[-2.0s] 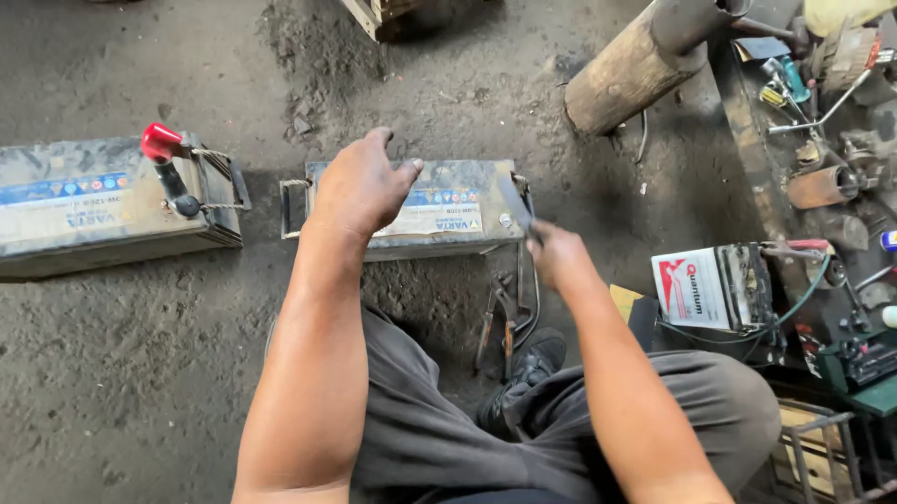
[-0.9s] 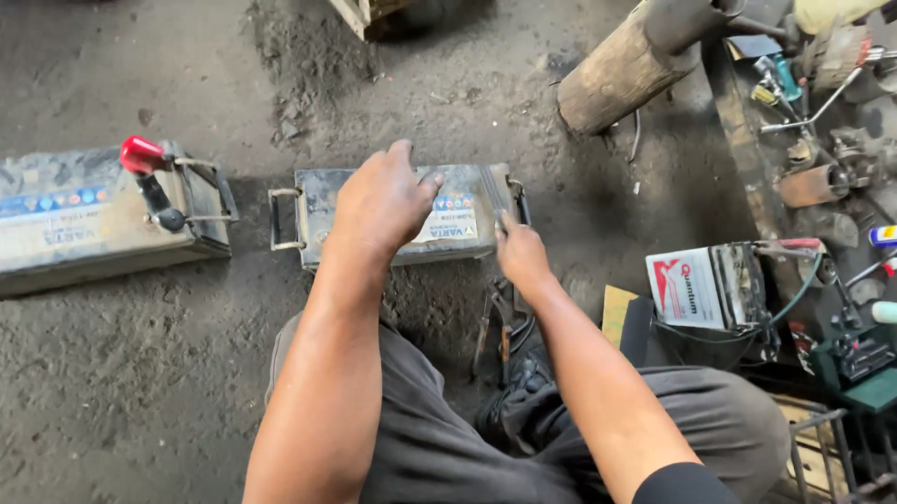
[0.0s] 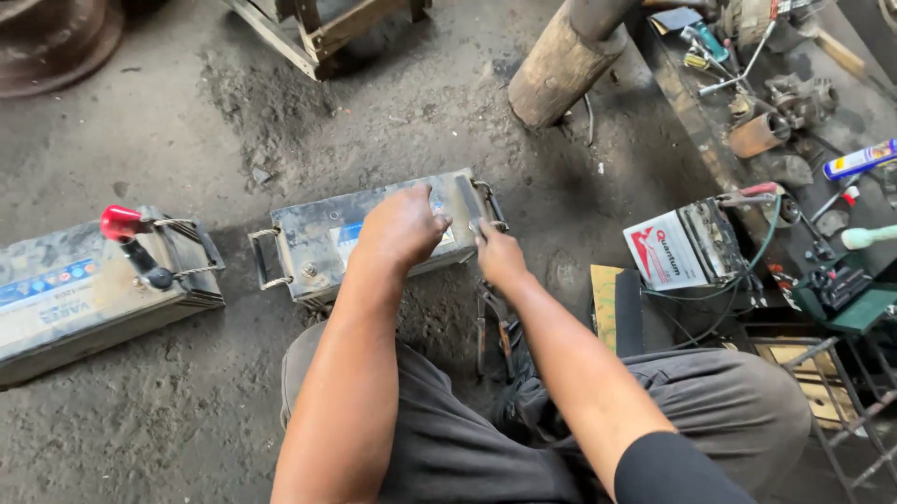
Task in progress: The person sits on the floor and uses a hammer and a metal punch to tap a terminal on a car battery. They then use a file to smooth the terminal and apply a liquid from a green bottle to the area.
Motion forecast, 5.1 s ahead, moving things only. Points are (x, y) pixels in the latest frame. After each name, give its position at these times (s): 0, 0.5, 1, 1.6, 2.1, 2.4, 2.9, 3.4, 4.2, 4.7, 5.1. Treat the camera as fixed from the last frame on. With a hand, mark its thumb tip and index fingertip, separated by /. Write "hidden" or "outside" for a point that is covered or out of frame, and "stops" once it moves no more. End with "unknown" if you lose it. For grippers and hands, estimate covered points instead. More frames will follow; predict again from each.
dark wire brush: (472, 213) (473, 235) (472, 217) (502, 195) (499, 181) (481, 207) (480, 208) (498, 207) (549, 181) (553, 168) (548, 177)
left hand: (441, 218)/(427, 195) (446, 233)/(433, 211) (409, 274)/(391, 234) (454, 243)/(438, 208) (437, 248)/(420, 212) (437, 249)/(417, 215) (432, 249)/(414, 213) (431, 248)/(411, 212) (413, 253)/(390, 218) (414, 247)/(390, 216) (422, 248)/(397, 218)
right hand: (479, 239)/(480, 221) (483, 253)/(485, 237) (487, 242)/(484, 224) (500, 223)/(494, 206) (504, 220)/(503, 198) (480, 248)/(477, 228) (480, 240)/(476, 223) (501, 230)/(492, 219) (555, 206)/(543, 191) (542, 192)/(539, 184) (534, 200)/(530, 191)

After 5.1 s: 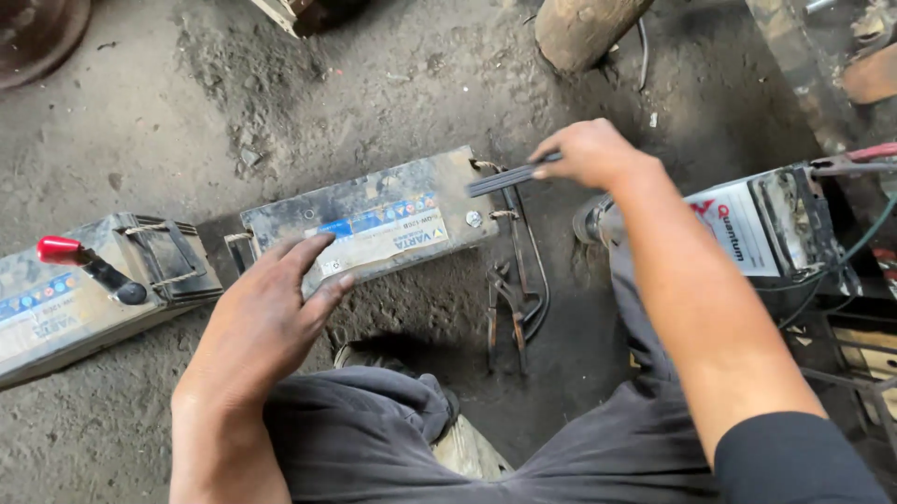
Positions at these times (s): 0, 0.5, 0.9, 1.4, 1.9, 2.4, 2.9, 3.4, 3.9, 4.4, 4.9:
dark wire brush: (520, 175) (504, 191) (498, 254) (508, 235) (505, 240) (492, 242) (534, 223) (437, 301) (431, 343) stops
left hand: (350, 280)/(329, 235) (354, 271)/(334, 229) (383, 275)/(363, 224) (357, 263)/(335, 217) (360, 263)/(338, 218) (372, 268)/(350, 220) (360, 267)/(338, 220) (372, 259)/(350, 216) (384, 264)/(358, 219) (374, 260)/(348, 218) (391, 262)/(360, 216)
right hand: (535, 177)/(534, 162) (519, 197)/(519, 183) (521, 292)/(516, 260) (525, 266)/(519, 235) (523, 267)/(518, 241) (511, 269)/(507, 245) (548, 245)/(546, 223) (449, 321)/(449, 299) (528, 309)/(560, 304) (526, 305)/(551, 310) (528, 306)/(553, 309)

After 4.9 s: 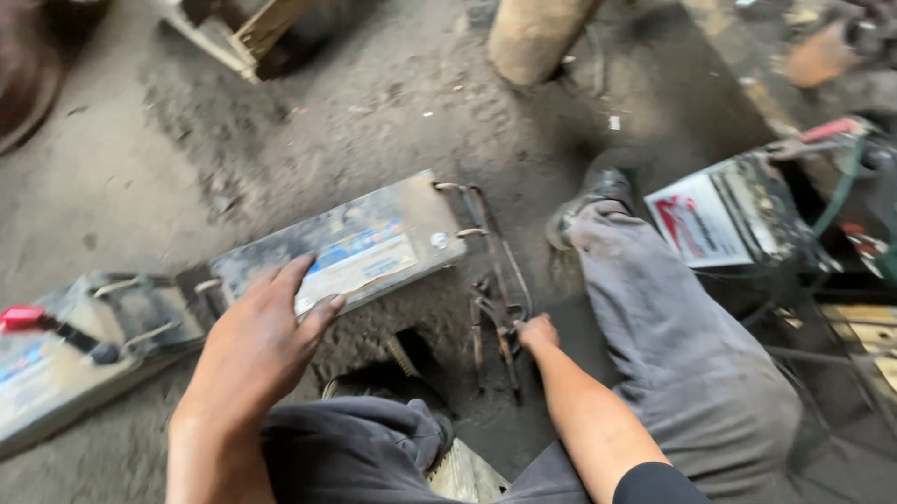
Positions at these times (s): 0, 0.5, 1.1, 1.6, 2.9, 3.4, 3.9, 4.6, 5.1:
yellow-handled screwdriver: hidden hidden hidden outside outside outside (509, 78) (468, 166) (464, 163)
left hand: (339, 301)/(308, 258) (418, 271)/(389, 224) (433, 288)/(414, 253) (405, 288)/(385, 256) (458, 172)/(428, 162) (457, 175)/(429, 158) (444, 192)/(438, 171) (456, 165)/(449, 165) (450, 160)/(448, 156)
right hand: (513, 323)/(540, 323) (653, 306)/(655, 275) (776, 388)/(774, 388) (705, 334)/(700, 333) outside outside (493, 132)/(491, 127) outside outside

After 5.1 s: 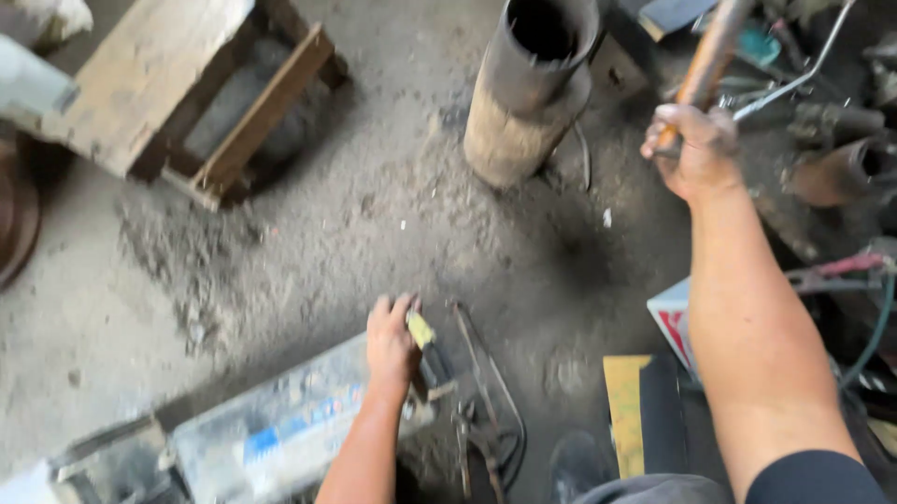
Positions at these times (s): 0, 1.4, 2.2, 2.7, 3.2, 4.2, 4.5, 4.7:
yellow-handled screwdriver: (423, 340) (467, 443) (455, 375) (439, 359) (430, 353) (469, 389) (473, 393) (472, 395)
ball-peen hammer with wooden handle: (708, 63) outside (568, 297) (603, 280) (567, 289) (644, 334) (679, 420) (700, 432)
left hand: (419, 306)/(418, 298) (510, 405)/(535, 375) (490, 351)/(504, 309) (473, 324)/(466, 287) (462, 319)/(449, 285) (502, 366)/(509, 341) (516, 368)/(517, 349) (516, 369)/(516, 354)
right hand: (661, 108)/(669, 110) outside (548, 309)/(565, 317) (579, 271)/(569, 248) (546, 290)/(541, 271) (610, 316)/(611, 296) (635, 377)/(645, 365) (657, 391)/(673, 377)

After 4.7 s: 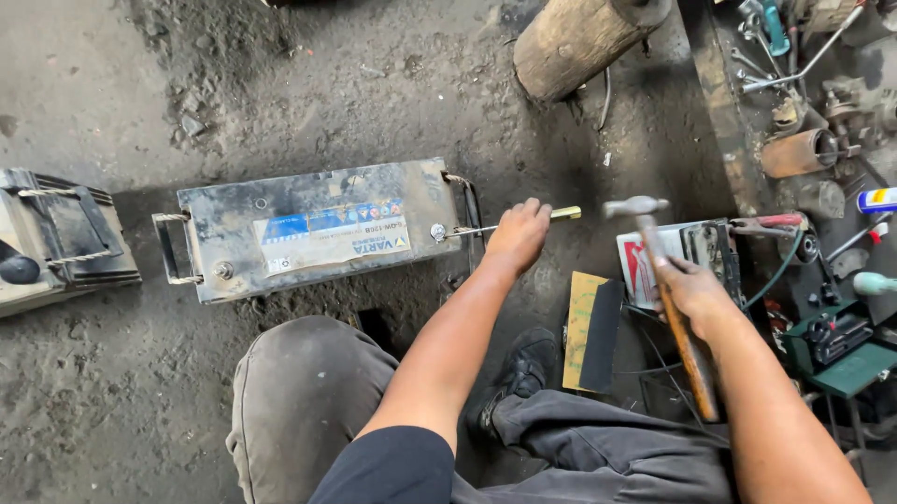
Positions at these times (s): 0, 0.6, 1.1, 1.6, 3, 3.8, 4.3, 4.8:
yellow-handled screwdriver: (516, 223) (514, 228) (499, 238) (526, 272) (517, 231) (519, 223) stops
ball-peen hammer with wooden handle: (671, 301) (648, 309) (665, 307) (679, 304) (616, 345) (645, 296) (631, 303) (595, 295)
left hand: (543, 225)/(546, 213) (538, 228)/(539, 225) (529, 242)/(528, 240) (553, 295)/(556, 290) (550, 238)/(546, 240) (546, 223)/(548, 225) stops
right hand: (656, 260)/(661, 260) (620, 265)/(630, 266) (644, 258)/(649, 262) (660, 253)/(664, 249) (627, 302)/(622, 306) (659, 268)/(659, 263) (640, 268)/(642, 265) (599, 261)/(601, 260)

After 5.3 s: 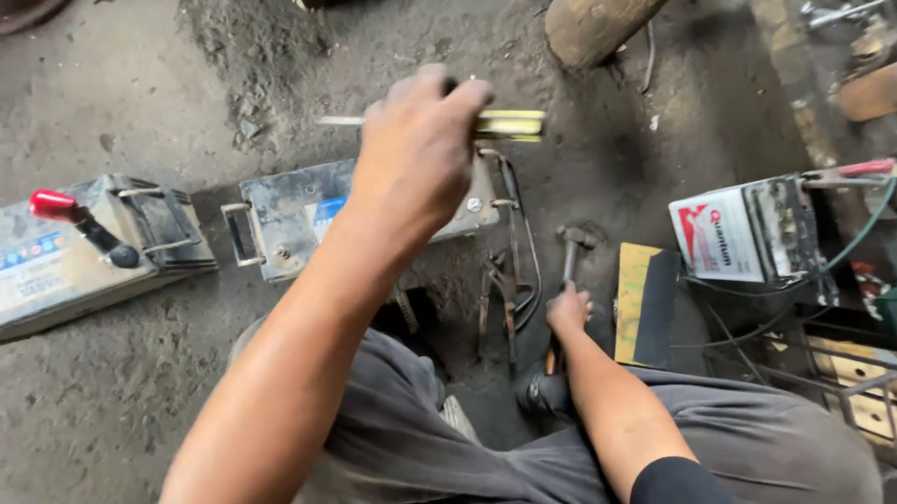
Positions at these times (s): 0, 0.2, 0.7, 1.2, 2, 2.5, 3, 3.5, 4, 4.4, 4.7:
dark wire brush: (409, 315) (409, 315) (426, 318) (473, 281) (508, 224) (493, 202) (537, 158) (467, 163) (453, 174) (441, 186) (499, 194)
yellow-handled screwdriver: (437, 123) (373, 141) (332, 125) (348, 127) (336, 124) (348, 120) (319, 129) (343, 128) (351, 122) (362, 118) (343, 122)
left hand: (469, 120)/(481, 108) (408, 132)/(422, 113) (365, 123)/(372, 94) (382, 119)/(388, 94) (366, 116)/(374, 89) (379, 108)/(385, 85) (350, 120)/(353, 98) (375, 119)/(381, 93) (383, 115)/(390, 90) (392, 113)/(401, 92) (374, 111)/(378, 86)
right hand: (555, 302)/(565, 285) (506, 307)/(505, 298) (438, 345)/(445, 340) (495, 315)/(500, 283) (532, 249)/(525, 228) (482, 237)/(489, 218) (524, 205)/(542, 155) (479, 167)/(486, 157) (467, 174)/(476, 166) (454, 194)/(460, 188) (523, 230)/(516, 205)

